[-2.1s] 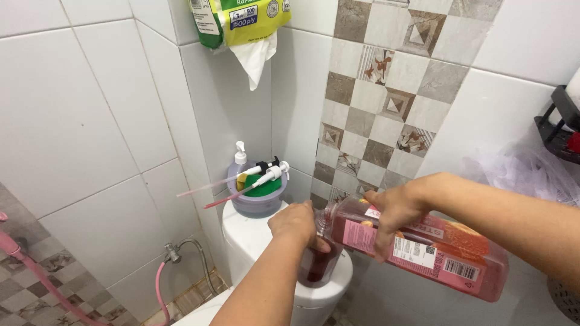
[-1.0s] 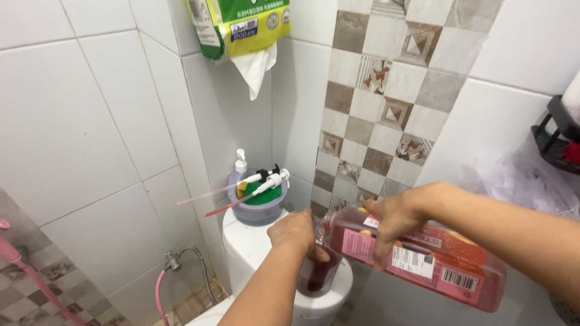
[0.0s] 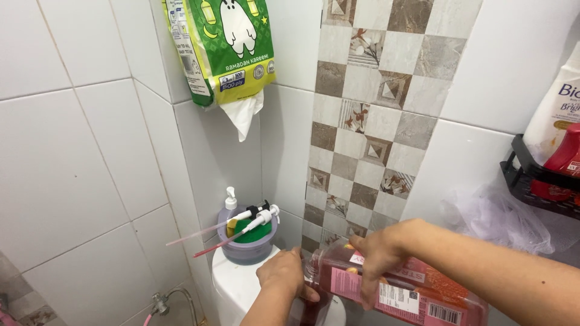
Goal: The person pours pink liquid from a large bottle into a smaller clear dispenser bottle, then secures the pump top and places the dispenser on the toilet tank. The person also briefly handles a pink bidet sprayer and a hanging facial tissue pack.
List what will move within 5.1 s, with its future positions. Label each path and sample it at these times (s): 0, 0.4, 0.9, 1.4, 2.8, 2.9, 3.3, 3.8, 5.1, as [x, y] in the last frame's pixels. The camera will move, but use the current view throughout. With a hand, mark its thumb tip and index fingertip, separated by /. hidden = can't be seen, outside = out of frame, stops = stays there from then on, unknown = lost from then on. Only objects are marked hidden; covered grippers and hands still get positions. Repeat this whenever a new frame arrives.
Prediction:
large pink liquid soap bottle: [401, 288] [401, 287] [401, 285] [398, 282] [398, 299] stops
small clear dispenser bottle: [311, 304] [311, 304] [312, 301] [311, 292] [304, 310] stops
left hand: [319, 302]/[296, 262] [318, 303]/[296, 264] [320, 302]/[298, 261] [309, 290]/[296, 260] [290, 279]/[297, 254] stops
right hand: [364, 308]/[353, 235] [363, 308]/[352, 233] [366, 307]/[352, 243] [363, 299]/[354, 257] [360, 307]/[356, 251] [361, 307]/[357, 253] [358, 322]/[355, 261] [357, 318]/[353, 257] [357, 313]/[353, 252]

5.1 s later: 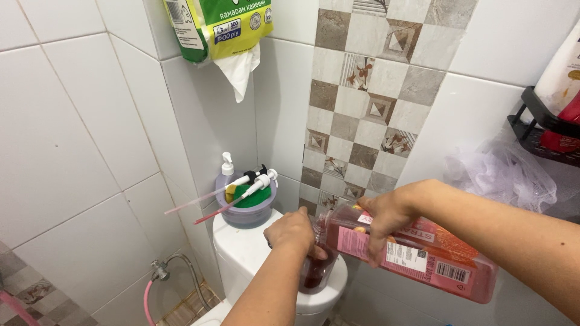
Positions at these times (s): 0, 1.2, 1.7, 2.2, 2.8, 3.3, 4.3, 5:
left hand: [302, 233]/[307, 216] [327, 260]/[303, 220] [328, 260]/[303, 221] [328, 259]/[304, 221] [327, 258]/[304, 221] [303, 233]/[307, 216] [308, 240]/[306, 215] [327, 260]/[306, 222]
right hand: [371, 264]/[361, 209] [373, 267]/[361, 218] [372, 266]/[362, 201] [374, 266]/[363, 216] [374, 266]/[362, 208] [371, 278]/[361, 219] [372, 265]/[362, 210] [374, 265]/[364, 203]

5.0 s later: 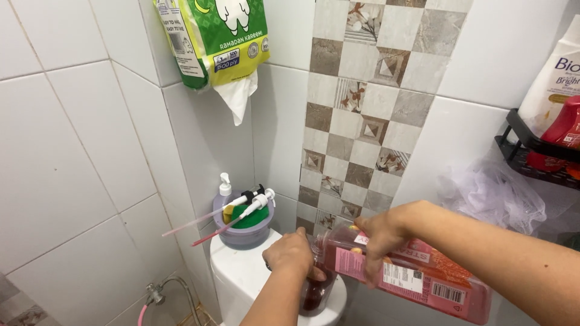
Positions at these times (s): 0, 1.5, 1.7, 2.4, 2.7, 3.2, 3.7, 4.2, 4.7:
left hand: [323, 280]/[301, 241] [324, 282]/[302, 245] [326, 281]/[302, 243] [324, 283]/[300, 241] [321, 282]/[300, 243] [320, 285]/[300, 243] [301, 260]/[301, 239] [302, 258]/[302, 238] [306, 270]/[301, 237]
right hand: [369, 286]/[358, 222] [373, 286]/[361, 235] [373, 286]/[360, 223] [369, 286]/[357, 218] [367, 287]/[357, 220] [367, 294]/[357, 242] [366, 292]/[356, 231] stops

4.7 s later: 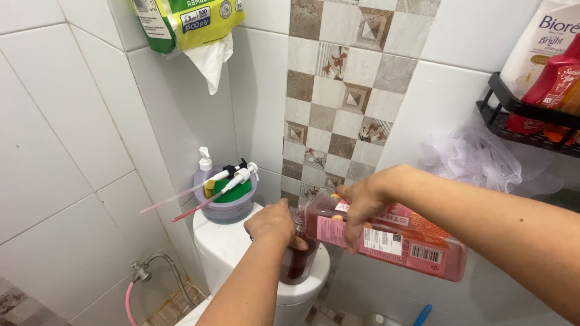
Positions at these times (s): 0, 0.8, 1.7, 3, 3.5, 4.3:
small clear dispenser bottle: [298, 255] [299, 258] [301, 255] [301, 252] [302, 250] [304, 245]
left hand: [291, 235]/[285, 204] [306, 250]/[283, 216] stops

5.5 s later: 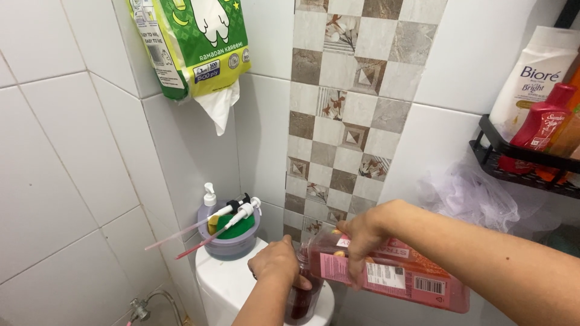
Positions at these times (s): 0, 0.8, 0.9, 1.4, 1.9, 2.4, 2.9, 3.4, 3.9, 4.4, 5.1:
right hand: [353, 288]/[341, 235] [354, 290]/[341, 229] [354, 289]/[343, 240] [354, 289]/[343, 237] [354, 287]/[340, 237] [355, 287]/[343, 240] [355, 286]/[341, 230] [356, 286]/[344, 240] [352, 288]/[342, 242] [348, 292]/[340, 242] [347, 293]/[338, 224]

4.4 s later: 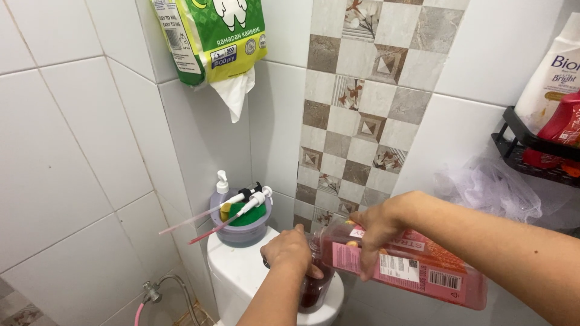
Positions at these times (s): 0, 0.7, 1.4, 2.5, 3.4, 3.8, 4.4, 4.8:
right hand: [363, 280]/[353, 233] [362, 281]/[351, 214] [363, 276]/[353, 218] [361, 274]/[348, 212] [365, 284]/[354, 223] [367, 270]/[355, 213] [367, 271]/[354, 217] [364, 278]/[350, 213]

